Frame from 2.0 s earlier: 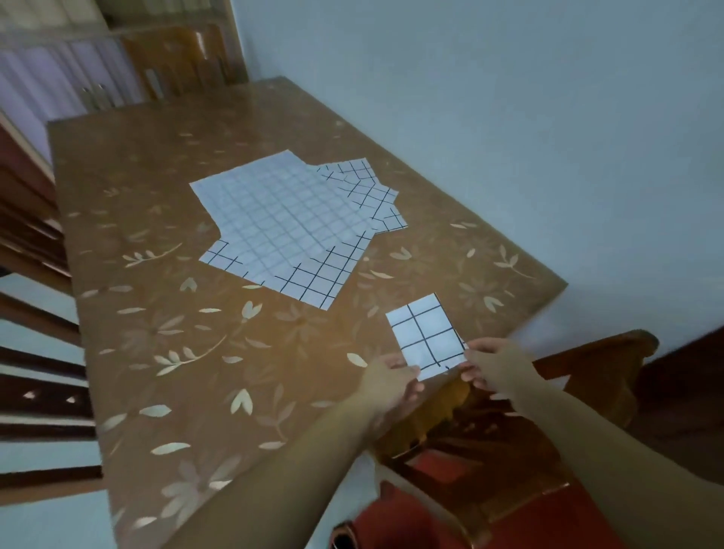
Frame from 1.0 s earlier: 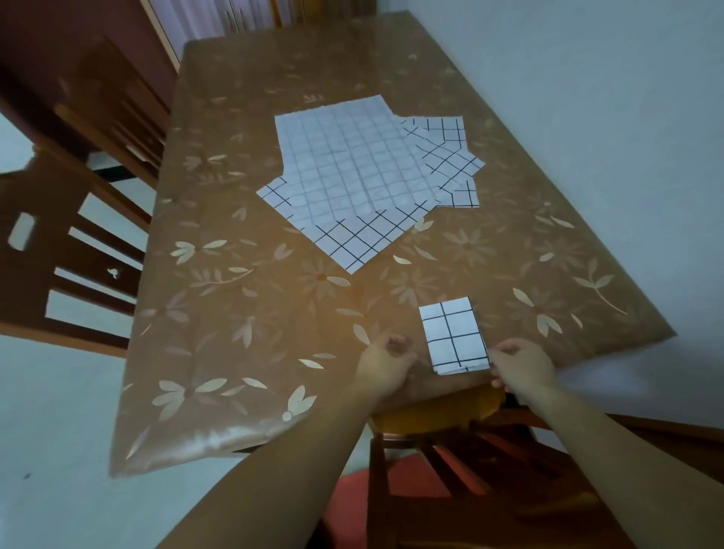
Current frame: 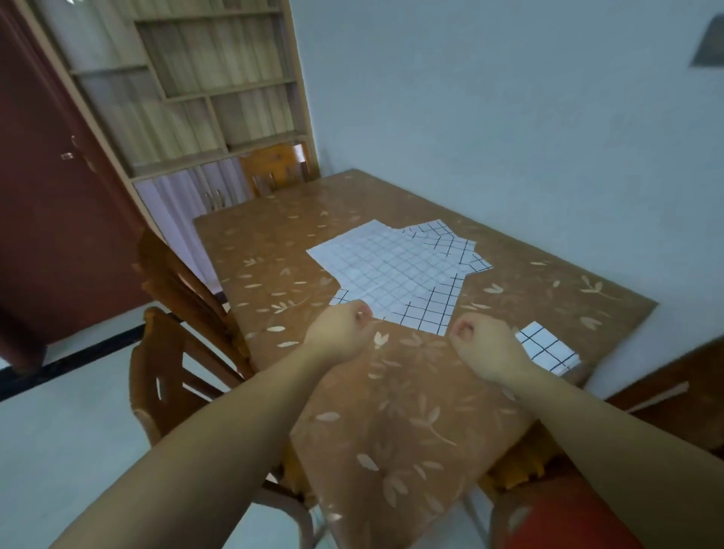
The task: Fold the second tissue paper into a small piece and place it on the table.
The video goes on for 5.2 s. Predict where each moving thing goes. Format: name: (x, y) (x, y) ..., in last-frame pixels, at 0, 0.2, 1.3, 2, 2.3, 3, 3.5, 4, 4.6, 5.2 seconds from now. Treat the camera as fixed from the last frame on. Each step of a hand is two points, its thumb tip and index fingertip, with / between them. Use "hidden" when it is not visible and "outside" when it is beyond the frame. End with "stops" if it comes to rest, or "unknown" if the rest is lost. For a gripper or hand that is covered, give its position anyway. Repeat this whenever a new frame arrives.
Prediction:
white tissue with pale grid: (382, 265) (382, 265) (380, 263) (370, 270) (364, 268) (315, 324) (334, 315) (339, 287) (324, 353) (313, 315)
left hand: (373, 320)/(371, 318) (353, 307)/(353, 294) (371, 271)/(361, 260) (356, 253)/(358, 255) (352, 240)/(356, 245) (327, 245)/(333, 251) (307, 217)/(304, 219) (284, 243)/(305, 269) (302, 299)/(312, 298) (283, 272)/(298, 274)
right hand: (453, 333)/(451, 337) (440, 313)/(444, 310) (389, 284)/(413, 271) (386, 282)/(408, 269) (381, 269)/(400, 248) (344, 276)/(352, 275) (324, 259)/(343, 267) (342, 214)/(346, 222) (345, 333)/(359, 336) (335, 289)/(344, 295)

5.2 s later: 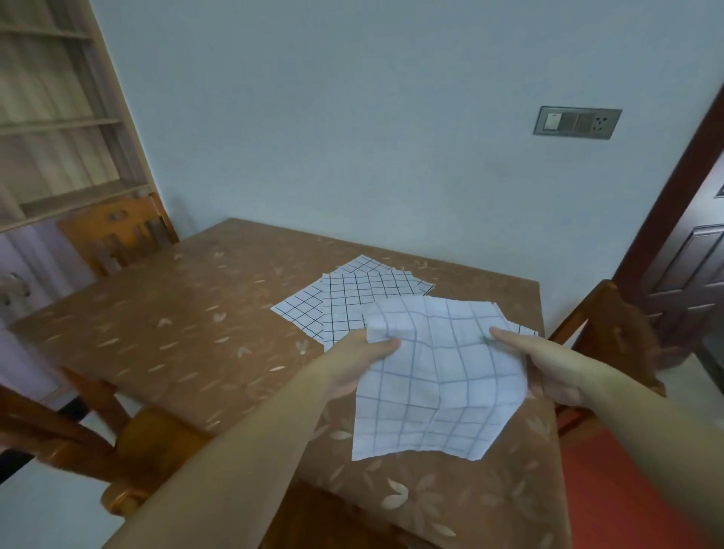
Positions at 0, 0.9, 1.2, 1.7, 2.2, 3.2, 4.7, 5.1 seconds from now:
white tissue with pale grid: (439, 376) (429, 361) (433, 352) (446, 335) (451, 331) (448, 368) (436, 342) (432, 345)
left hand: (402, 341)/(407, 339) (396, 311)/(398, 313) (390, 288)/(395, 296) (398, 250)/(400, 252) (392, 250)/(396, 260) (383, 306)/(399, 315) (363, 298)/(367, 277) (361, 306)/(365, 289)
right hand: (485, 338)/(473, 342) (503, 298)/(494, 307) (513, 286)/(499, 294) (544, 247)/(521, 258) (544, 245)/(522, 255) (498, 320)/(486, 323) (510, 313)/(518, 277) (512, 307)/(507, 294)

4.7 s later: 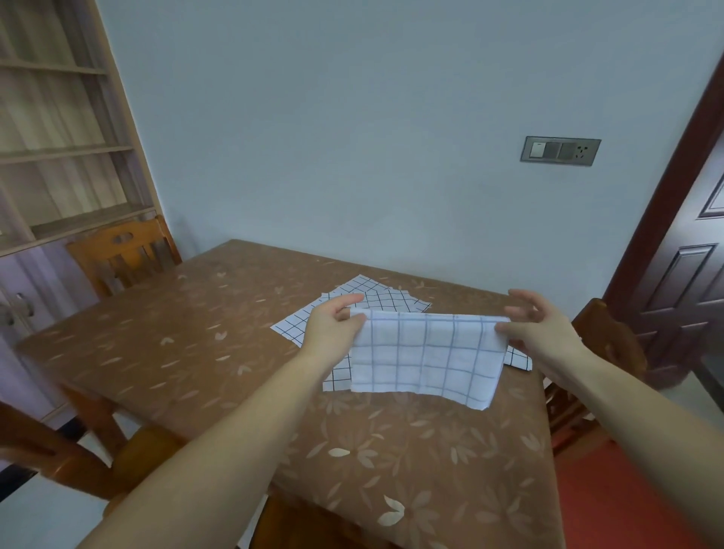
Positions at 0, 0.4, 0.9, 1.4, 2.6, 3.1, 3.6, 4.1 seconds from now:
white tissue with pale grid: (428, 357) (424, 360) (419, 361) (397, 363) (390, 330) (445, 354) (422, 347) (431, 328)
left hand: (359, 315)/(362, 296) (358, 323)/(361, 307) (355, 317)/(362, 316) (378, 301)/(383, 310) (325, 261)/(320, 285) (430, 306)/(428, 306) (405, 271)/(399, 296) (395, 300)/(403, 302)
right hand: (497, 329)/(503, 295) (498, 323)/(493, 310) (494, 327)/(486, 322) (476, 367)/(472, 363) (460, 299)/(459, 317) (427, 279)/(420, 290) (442, 298)/(452, 310) (471, 246)/(458, 261)

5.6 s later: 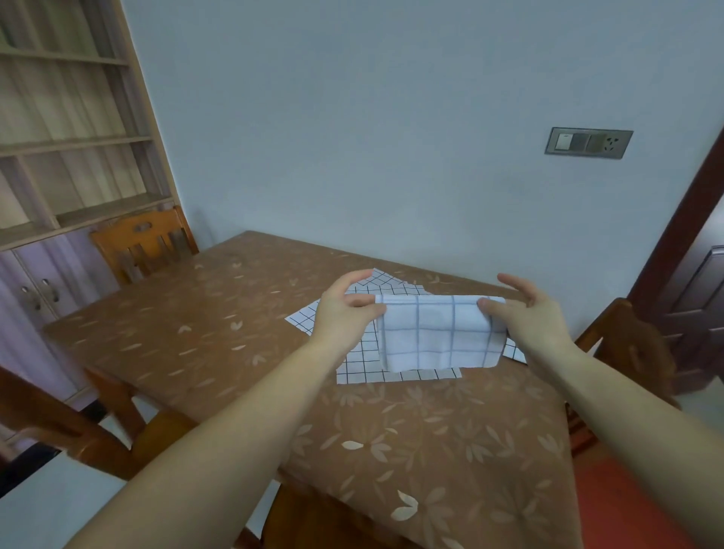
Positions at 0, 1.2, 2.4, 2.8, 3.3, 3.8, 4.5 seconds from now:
white tissue with pale grid: (439, 333) (424, 335) (410, 346) (420, 315) (432, 341) (426, 326) (430, 324)
left hand: (384, 307)/(374, 271) (383, 289)/(389, 292) (362, 243)/(385, 267) (402, 284)/(410, 289) (427, 287)/(420, 317) (410, 293)/(408, 315) (405, 293)/(405, 284)
right hand: (479, 300)/(494, 275) (488, 335)/(488, 334) (437, 315)/(458, 350) (462, 299)/(458, 332) (476, 270)/(473, 315) (454, 322)/(447, 329) (459, 300)/(456, 295)

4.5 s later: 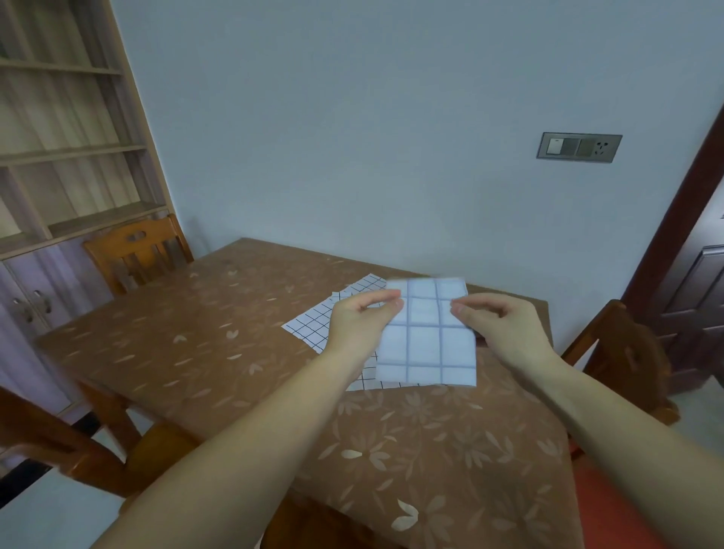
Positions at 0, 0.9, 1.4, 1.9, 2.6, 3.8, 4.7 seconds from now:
white tissue with pale grid: (427, 332) (428, 342) (429, 355) (424, 364) (417, 353) (428, 381) (435, 359)
left hand: (401, 300)/(401, 291) (398, 320)/(404, 315) (396, 333)/(393, 335) (436, 338)/(407, 350) (420, 299)/(425, 302) (454, 329)/(434, 346) (434, 309)/(407, 334)
right hand: (455, 306)/(452, 302) (468, 326)/(459, 315) (467, 334)/(466, 341) (436, 332)/(440, 320) (436, 330)/(438, 326) (430, 310)/(436, 322) (437, 284)/(438, 296)

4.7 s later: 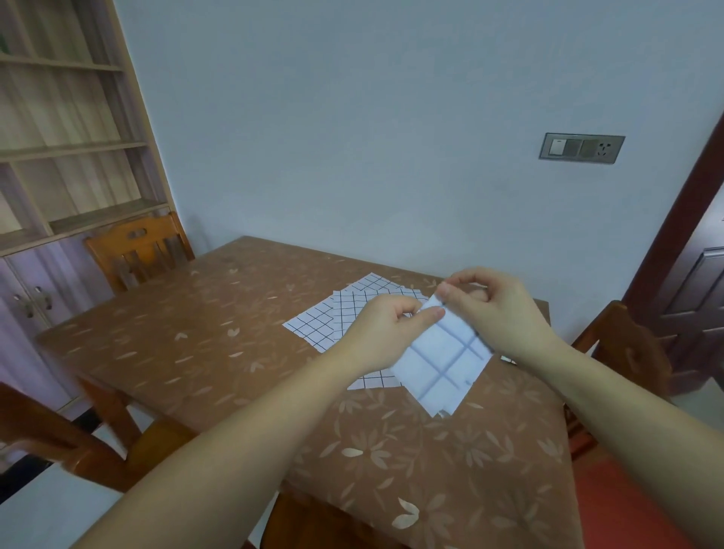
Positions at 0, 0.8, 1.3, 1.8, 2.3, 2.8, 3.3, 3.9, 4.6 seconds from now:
white tissue with pale grid: (439, 358) (450, 375) (509, 433) (386, 432) (298, 418) (337, 404) (340, 384) (340, 428) (339, 450)
left hand: (438, 308)/(412, 333) (421, 336)/(423, 346) (467, 378)/(461, 406) (337, 374)/(337, 413) (266, 373)/(266, 397) (310, 403)/(315, 400) (320, 411)/(324, 402) (322, 439)/(326, 439) (317, 464)/(323, 447)
right hand: (441, 283)/(443, 295) (470, 391)/(465, 403) (546, 413)/(524, 419) (432, 408)/(454, 464) (323, 413)/(324, 448) (354, 418)/(360, 431) (353, 391)/(354, 397) (342, 447)/(347, 443) (346, 478)/(355, 473)

